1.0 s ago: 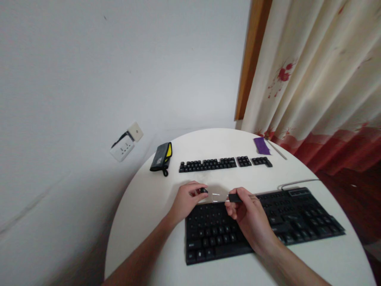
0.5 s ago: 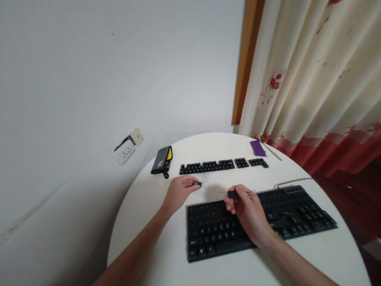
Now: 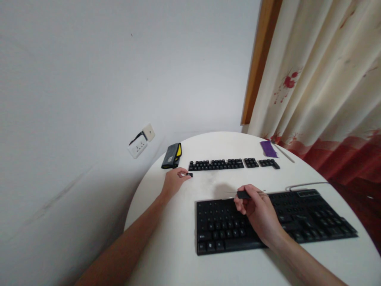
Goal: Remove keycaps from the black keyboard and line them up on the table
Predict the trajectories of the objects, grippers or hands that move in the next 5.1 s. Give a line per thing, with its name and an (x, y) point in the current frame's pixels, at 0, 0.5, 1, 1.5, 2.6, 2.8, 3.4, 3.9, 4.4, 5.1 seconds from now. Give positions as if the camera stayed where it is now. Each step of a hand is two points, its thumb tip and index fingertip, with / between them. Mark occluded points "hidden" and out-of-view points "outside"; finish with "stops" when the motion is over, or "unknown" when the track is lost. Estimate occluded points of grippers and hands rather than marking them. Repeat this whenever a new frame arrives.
wire keycap puller with black handle: (243, 195) (244, 195) (244, 197) (244, 195) (232, 213) (228, 217) (222, 219) (214, 225) (224, 220) (232, 209)
left hand: (190, 177)/(188, 174) (190, 178)/(186, 169) (191, 176)/(186, 168) (191, 176)/(187, 168) (210, 188)/(213, 188) (215, 194)/(217, 196) (215, 194)/(217, 196) (215, 196)/(217, 197) (214, 200)/(217, 201) (217, 230)/(224, 209)
right hand: (246, 185)/(241, 192) (246, 186)/(241, 194) (245, 186)/(241, 194) (245, 186)/(242, 194) (228, 202)/(226, 211) (223, 210)/(224, 221) (218, 215)/(216, 225) (212, 222)/(208, 226) (220, 212)/(219, 223) (229, 198)/(227, 209)

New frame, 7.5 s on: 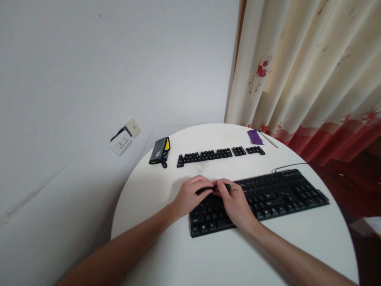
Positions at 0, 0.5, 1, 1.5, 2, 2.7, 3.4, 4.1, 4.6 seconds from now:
wire keycap puller with black handle: (226, 188) (228, 187) (228, 188) (232, 187) (231, 189) (230, 190) (229, 189) (222, 200) (218, 200)
black keycap: (214, 188) (202, 175) (185, 165) (189, 166) (185, 167) stops
left hand: (212, 190)/(214, 188) (201, 176)/(204, 171) (186, 166)/(187, 162) (191, 168)/(192, 166) (187, 169)/(188, 165) (186, 168)/(184, 154) (186, 167)/(184, 154) (206, 187)/(208, 189) (208, 194)/(211, 194)
right hand: (218, 182)/(211, 184) (220, 180)/(214, 186) (220, 180)/(214, 187) (223, 179)/(216, 186) (222, 181)/(216, 187) (221, 183)/(216, 189) (227, 179)/(218, 189) (216, 196)/(217, 206) (211, 197)/(208, 204)

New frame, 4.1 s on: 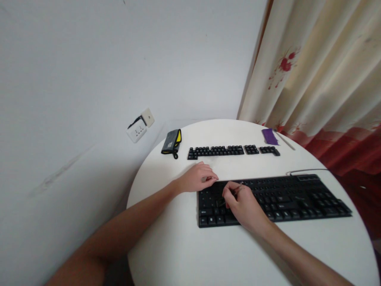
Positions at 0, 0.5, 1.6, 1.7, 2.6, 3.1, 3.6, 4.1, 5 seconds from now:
wire keycap puller with black handle: (231, 195) (227, 195) (240, 183) (238, 184) (235, 185) (237, 183) (239, 184) stops
black keycap: hidden hidden (223, 185) (222, 186) (222, 184) (219, 179) (202, 159) (199, 160) (199, 162)
left hand: (216, 181)/(217, 183) (217, 188)/(220, 188) (215, 192)/(226, 181) (218, 186)/(227, 177) (220, 184)/(221, 185) (220, 184)/(221, 180) (205, 160)/(204, 159) (202, 161)/(201, 161) (202, 163)/(202, 162)
right hand: (225, 190)/(225, 200) (221, 191)/(217, 197) (233, 173)/(233, 186) (232, 174)/(231, 186) (228, 176)/(226, 187) (231, 174)/(230, 185) (231, 175)/(230, 186) stops

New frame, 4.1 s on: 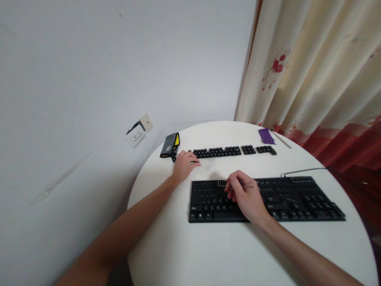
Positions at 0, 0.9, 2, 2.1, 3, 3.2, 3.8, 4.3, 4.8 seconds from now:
wire keycap puller with black handle: (236, 184) (237, 184) (235, 186) (234, 186) (232, 189) (234, 186) (238, 184) (238, 184) (230, 191)
left hand: (201, 163)/(200, 163) (201, 165)/(201, 164) (201, 163)/(198, 151) (201, 163)/(198, 151) (201, 161)/(195, 150) (201, 162)/(194, 149) (200, 161)/(193, 148) (200, 160)/(194, 148) (215, 176)/(222, 176)
right hand: (229, 176)/(230, 186) (229, 176)/(230, 186) (227, 179)/(227, 189) (226, 180)/(227, 190) (224, 181)/(224, 191) (226, 179)/(226, 189) (230, 176)/(230, 186) (231, 176)/(231, 186) (221, 188)/(224, 198)

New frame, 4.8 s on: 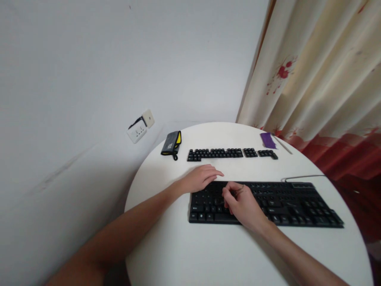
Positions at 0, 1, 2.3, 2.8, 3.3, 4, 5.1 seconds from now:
wire keycap puller with black handle: (232, 193) (233, 191) (236, 185) (240, 183) (241, 183) (241, 184) (251, 179)
black keycap: hidden (217, 199) (223, 184) (205, 161) (207, 160) (203, 160) (204, 159)
left hand: (217, 177)/(224, 177) (218, 181)/(222, 183) (222, 187)/(224, 184) (206, 162)/(206, 160) (209, 163)/(210, 162) (204, 162)/(206, 154) (195, 151)/(197, 144)
right hand: (223, 189)/(226, 200) (224, 182)/(225, 194) (231, 176)/(229, 185) (234, 174)/(230, 183) (235, 175)/(232, 183) (235, 177)/(232, 186) (244, 170)/(241, 178)

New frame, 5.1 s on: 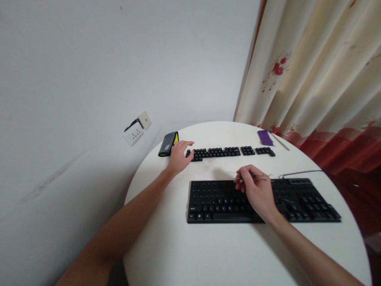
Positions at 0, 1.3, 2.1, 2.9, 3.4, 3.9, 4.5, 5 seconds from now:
wire keycap puller with black handle: (248, 176) (250, 172) (221, 189) (235, 173) (240, 172) (240, 171) (244, 169) (248, 167)
black keycap: hidden hidden hidden (224, 182) (228, 180) (229, 179) (216, 159) (208, 159)
left hand: (192, 152)/(194, 144) (219, 205)/(226, 176) (216, 185)/(218, 192) (223, 179)/(224, 181) (226, 183)/(229, 177) (227, 182)/(232, 180) (217, 161)/(217, 156) (210, 163)/(209, 161)
right hand: (241, 168)/(238, 176) (241, 167)/(243, 172) (218, 191)/(216, 194) (231, 172)/(230, 184) (235, 170)/(232, 176) (237, 171)/(234, 178) (241, 167)/(236, 177) (243, 167)/(239, 177)

